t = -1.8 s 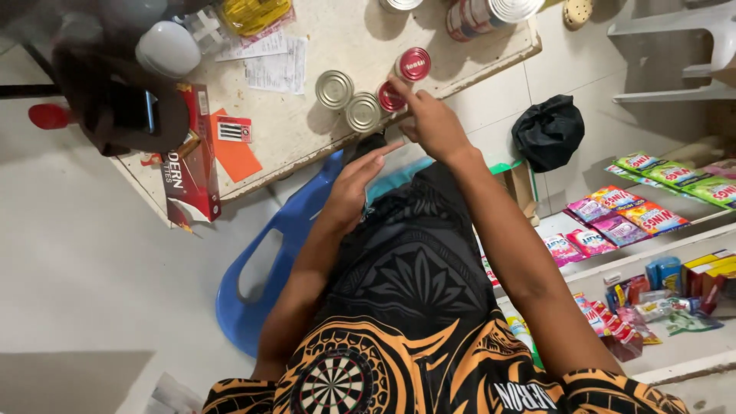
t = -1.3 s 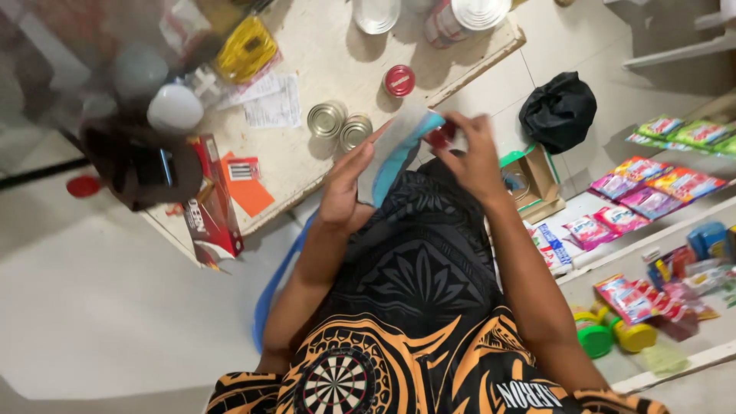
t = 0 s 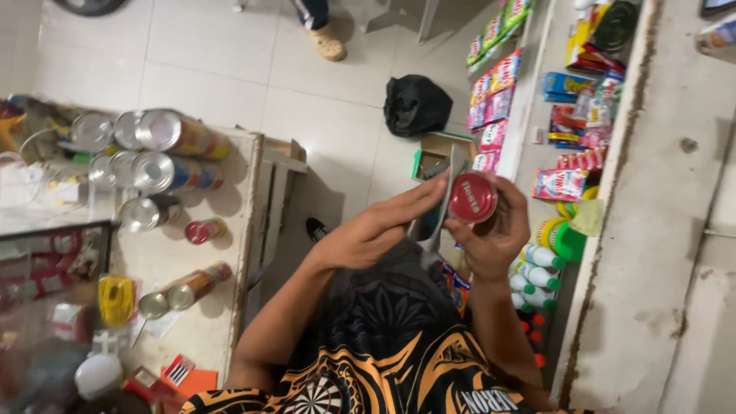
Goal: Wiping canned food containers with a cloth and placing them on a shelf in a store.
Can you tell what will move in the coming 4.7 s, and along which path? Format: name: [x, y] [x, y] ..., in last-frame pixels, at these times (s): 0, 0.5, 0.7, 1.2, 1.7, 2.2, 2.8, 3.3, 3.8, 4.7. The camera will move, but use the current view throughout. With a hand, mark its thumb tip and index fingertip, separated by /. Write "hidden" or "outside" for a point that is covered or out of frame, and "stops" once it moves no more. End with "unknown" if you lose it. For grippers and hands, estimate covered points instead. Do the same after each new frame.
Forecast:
red-lidded Fiesta can: [471, 200] [492, 202] [497, 192] [466, 173] [476, 194] [450, 209] [377, 234] [361, 240] [394, 220] [440, 230]
blue and grey cloth: [440, 207] [473, 193] [472, 193] [465, 205] [475, 218] [453, 244] [340, 263] [333, 251] [367, 234] [415, 232]
left hand: [411, 220]/[445, 189] [483, 236]/[491, 168] [496, 232]/[497, 164] [479, 198]/[463, 142] [499, 222]/[487, 163] [469, 266]/[459, 184] [360, 294]/[326, 223] [354, 273]/[330, 221] [404, 249]/[372, 201] [461, 257]/[455, 198]
right hand: [440, 224]/[493, 180] [473, 225]/[509, 180] [492, 215]/[510, 168] [466, 215]/[480, 154] [473, 203]/[474, 177] [445, 210]/[438, 183] [369, 247]/[372, 211] [374, 231]/[368, 213] [400, 219]/[391, 183] [445, 241]/[423, 178]

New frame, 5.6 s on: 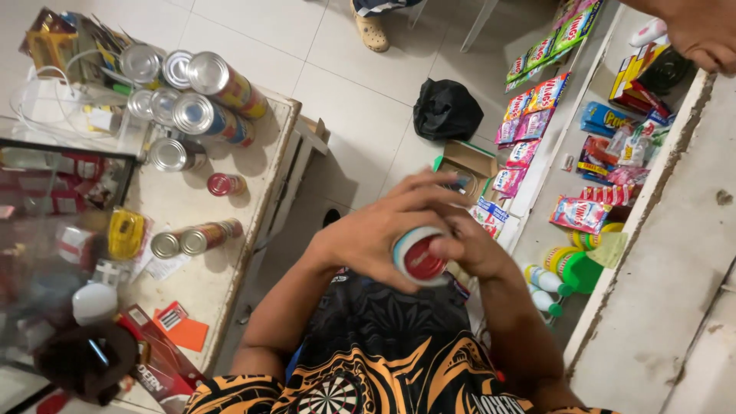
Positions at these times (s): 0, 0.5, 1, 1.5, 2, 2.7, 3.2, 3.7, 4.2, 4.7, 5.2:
red-lidded Fiesta can: [425, 256] [416, 231] [418, 240] [398, 227] [389, 234] [387, 245] [398, 216] [410, 206] [454, 202] [491, 204] [517, 203]
blue and grey cloth: [403, 250] [393, 220] [397, 230] [375, 218] [366, 221] [363, 235] [372, 207] [384, 201] [427, 203] [462, 213] [490, 210]
left hand: [432, 294]/[449, 236] [432, 252]/[435, 199] [441, 262]/[440, 209] [411, 239]/[391, 187] [407, 244]/[398, 196] [382, 279]/[410, 215] [420, 236]/[405, 178] [428, 218]/[410, 166] [470, 223]/[455, 167] [504, 222]/[475, 176] [533, 213]/[508, 168]
right hand: [430, 259]/[409, 218] [414, 239]/[409, 220] [430, 242]/[429, 220] [408, 231]/[399, 210] [387, 242]/[388, 206] [386, 256]/[385, 223] [419, 220]/[406, 196] [426, 204]/[417, 168] [482, 197]/[472, 145] [527, 187]/[467, 142] [553, 184]/[492, 144]

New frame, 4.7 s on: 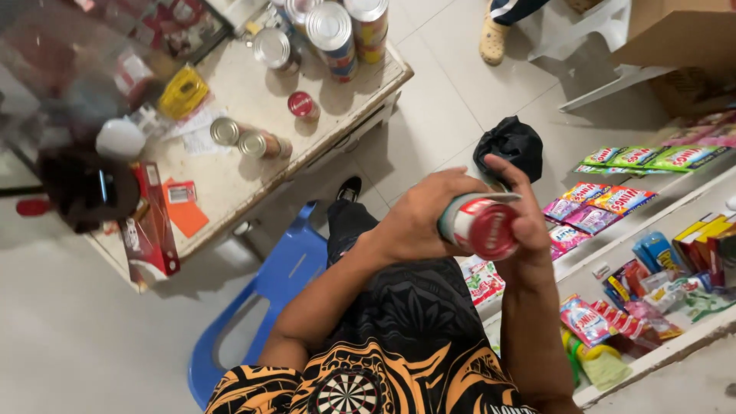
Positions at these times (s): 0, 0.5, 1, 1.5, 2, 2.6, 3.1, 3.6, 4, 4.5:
red-lidded Fiesta can: [481, 225] [504, 238] [505, 237] [478, 222] [523, 222] [545, 214] [551, 208] [558, 206] [564, 209] [539, 201]
blue and grey cloth: [450, 217] [477, 229] [478, 227] [458, 210] [505, 207] [525, 200] [530, 193] [539, 191] [544, 194] [524, 184]
left hand: [482, 247]/[483, 190] [512, 254]/[515, 200] [510, 257]/[516, 201] [490, 243]/[488, 190] [519, 249]/[540, 192] [532, 242]/[562, 185] [540, 238]/[567, 182] [549, 239]/[575, 182] [546, 241]/[578, 184] [534, 232]/[558, 175]
right hand: [522, 227]/[495, 160] [547, 238]/[515, 175] [550, 233]/[524, 177] [509, 211]/[504, 168] [563, 216]/[546, 182] [584, 208]/[570, 177] [591, 202]/[573, 174] [600, 202]/[580, 176] [610, 205]/[588, 179] [578, 199]/[563, 171]

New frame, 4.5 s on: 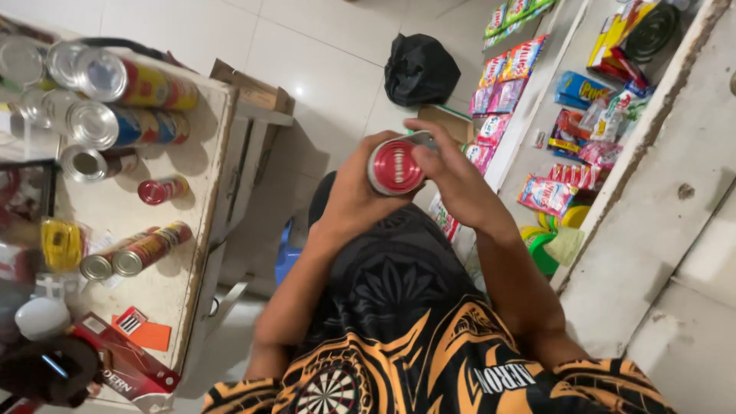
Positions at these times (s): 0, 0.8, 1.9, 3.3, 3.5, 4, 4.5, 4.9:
red-lidded Fiesta can: [398, 167] [391, 192] [503, 207] [486, 215] [498, 220] [483, 207] [489, 198] [496, 200]
blue and grey cloth: [377, 158] [370, 180] [514, 184] [512, 202] [495, 186] [501, 182] [501, 176] [498, 203]
left hand: [418, 194]/[400, 132] [404, 217]/[406, 151] [508, 246]/[552, 190] [485, 234]/[545, 204] [493, 232]/[539, 195] [493, 236]/[538, 199] [496, 218]/[538, 185] [495, 227]/[544, 195]
right hand: [418, 152]/[406, 121] [400, 202]/[401, 129] [486, 224]/[526, 200] [484, 228]/[544, 179] [495, 249]/[546, 185] [475, 218]/[542, 176] [474, 208]/[543, 171] [480, 219]/[532, 176]

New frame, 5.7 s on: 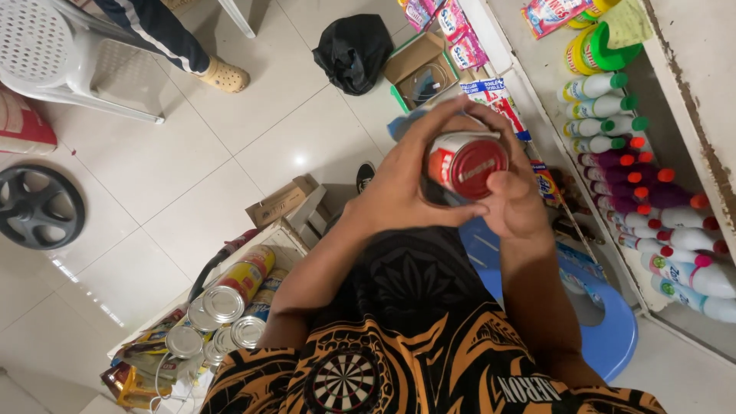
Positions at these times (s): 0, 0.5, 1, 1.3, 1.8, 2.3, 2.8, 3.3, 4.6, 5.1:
red-lidded Fiesta can: [468, 166] [470, 158] [463, 169] [448, 171] [439, 177] [444, 166] [448, 174] [462, 191] [444, 191] [482, 171]
blue and grey cloth: [437, 152] [444, 148] [435, 159] [424, 162] [416, 164] [422, 153] [425, 162] [435, 178] [414, 184] [447, 166]
left hand: [487, 219]/[462, 98] [428, 188]/[463, 110] [470, 211]/[477, 121] [475, 201]/[466, 134] [464, 236]/[460, 138] [470, 195]/[463, 128] [467, 208]/[468, 134] [468, 222]/[479, 150] [453, 235]/[457, 156] [471, 197]/[472, 139]
right hand: [486, 180]/[476, 102] [482, 172]/[492, 112] [480, 184]/[471, 112] [456, 187]/[461, 113] [442, 190]/[448, 104] [453, 178]/[457, 113] [451, 185]/[457, 114] [472, 207]/[465, 131] [479, 196]/[433, 105] [435, 195]/[482, 143]

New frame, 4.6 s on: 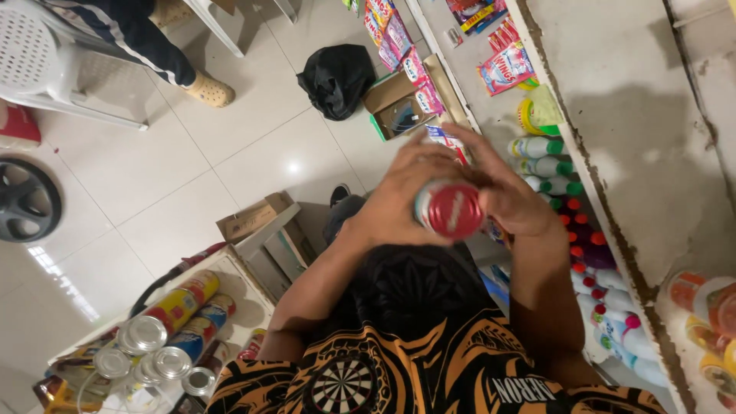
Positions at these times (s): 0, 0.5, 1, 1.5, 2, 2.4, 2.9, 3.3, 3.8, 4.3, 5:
red-lidded Fiesta can: [451, 209] [486, 192] [512, 209] [540, 185] [549, 215] [510, 214] [533, 209] [514, 209] [504, 215] [543, 187] [575, 178]
blue and grey cloth: [422, 201] [452, 186] [461, 209] [494, 181] [509, 200] [488, 146] [490, 158] [509, 159] [515, 181] [498, 150] [540, 175]
left hand: [458, 251]/[463, 177] [476, 216]/[475, 161] [479, 257]/[501, 192] [525, 220]/[525, 151] [523, 247]/[551, 178] [433, 138]/[497, 143] [478, 159]/[551, 129] [508, 171]/[545, 127] [538, 156]/[563, 110] [494, 130]/[508, 105] [532, 197]/[557, 140]
right hand: [487, 214]/[441, 129] [443, 213]/[488, 166] [482, 247]/[532, 171] [505, 197]/[580, 169] [527, 239]/[592, 214] [468, 236]/[563, 210] [499, 225]/[586, 207] [479, 220]/[531, 188] [479, 225]/[509, 185] [539, 205]/[579, 175] [536, 193]/[607, 176]

